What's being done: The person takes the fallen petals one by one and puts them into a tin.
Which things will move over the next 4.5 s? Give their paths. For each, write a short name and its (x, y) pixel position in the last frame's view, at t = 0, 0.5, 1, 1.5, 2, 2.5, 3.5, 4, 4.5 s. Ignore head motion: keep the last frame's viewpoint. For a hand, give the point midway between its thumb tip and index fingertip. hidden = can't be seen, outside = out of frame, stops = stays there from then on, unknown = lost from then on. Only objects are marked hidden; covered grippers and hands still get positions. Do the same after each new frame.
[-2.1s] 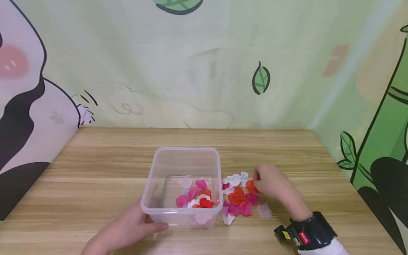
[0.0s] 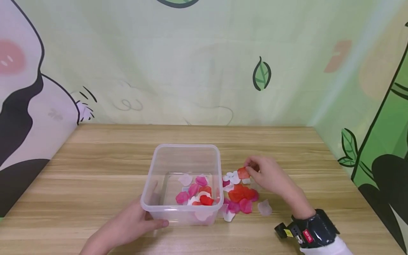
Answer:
red petal: (244, 173) (240, 168) (229, 165) (215, 176) hidden hidden hidden hidden hidden
right hand: (239, 167) (238, 162) (230, 160) (216, 171) (217, 171) (227, 171) (239, 196) (240, 195) (240, 187)

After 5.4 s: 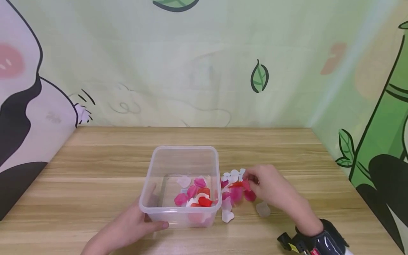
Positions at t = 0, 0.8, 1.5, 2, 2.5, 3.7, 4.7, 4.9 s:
bright pink petal: (245, 185) (230, 176) (215, 178) hidden hidden hidden hidden hidden
pale pink petal: (263, 209) (263, 209) (263, 209) (263, 209) (263, 209) (262, 211) (257, 207) (252, 200)
right hand: (240, 180) (228, 171) (214, 173) (216, 173) (234, 174) (256, 199) (250, 198) (247, 191)

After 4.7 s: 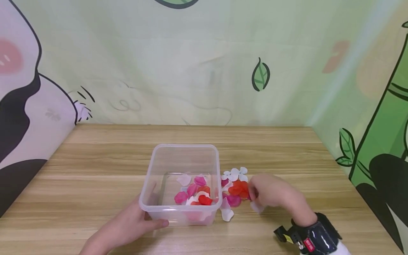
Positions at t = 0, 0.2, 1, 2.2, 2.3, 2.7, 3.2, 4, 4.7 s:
pale pink petal: (258, 206) (253, 198) (230, 169) hidden hidden hidden hidden hidden hidden
red petal: (238, 188) (238, 188) (238, 188) (238, 188) (238, 188) (238, 188) (234, 190) (236, 185) (237, 178)
right hand: (250, 196) (247, 190) (229, 167) (217, 173) (222, 168) (231, 179) (230, 189) (229, 181) (232, 170)

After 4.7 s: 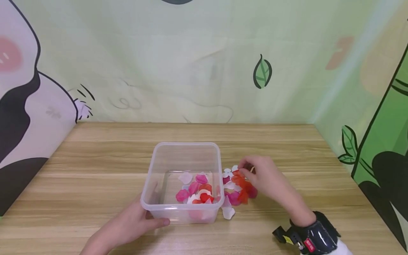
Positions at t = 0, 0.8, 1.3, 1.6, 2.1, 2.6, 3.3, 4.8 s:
red petal: (239, 176) (241, 167) (242, 167) (243, 169) (246, 167) (241, 161) (229, 165) (214, 184)
right hand: (234, 169) (240, 160) (237, 163) (236, 167) (238, 167) (234, 158) (228, 163) (212, 176)

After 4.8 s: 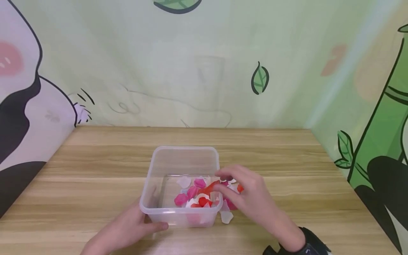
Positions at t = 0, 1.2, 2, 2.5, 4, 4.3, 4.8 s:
red petal: (241, 188) (241, 188) (242, 190) (240, 189) (220, 172) (210, 181) (197, 202)
right hand: (211, 179) (238, 188) (238, 190) (237, 184) (219, 175) (213, 181) (210, 181)

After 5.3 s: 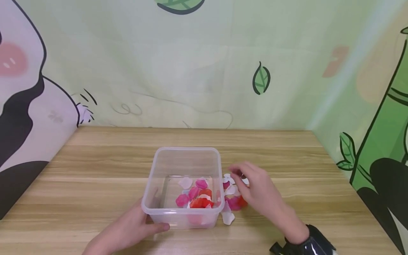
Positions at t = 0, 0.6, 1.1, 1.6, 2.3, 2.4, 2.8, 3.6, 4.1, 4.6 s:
white petal: (228, 218) (228, 218) (227, 219) (227, 217) (229, 208) (231, 206) (232, 190) (218, 178) hidden hidden
right hand: (225, 171) (229, 205) (227, 216) (225, 213) (232, 203) (233, 201) (231, 188) (221, 177) (217, 179) (224, 180)

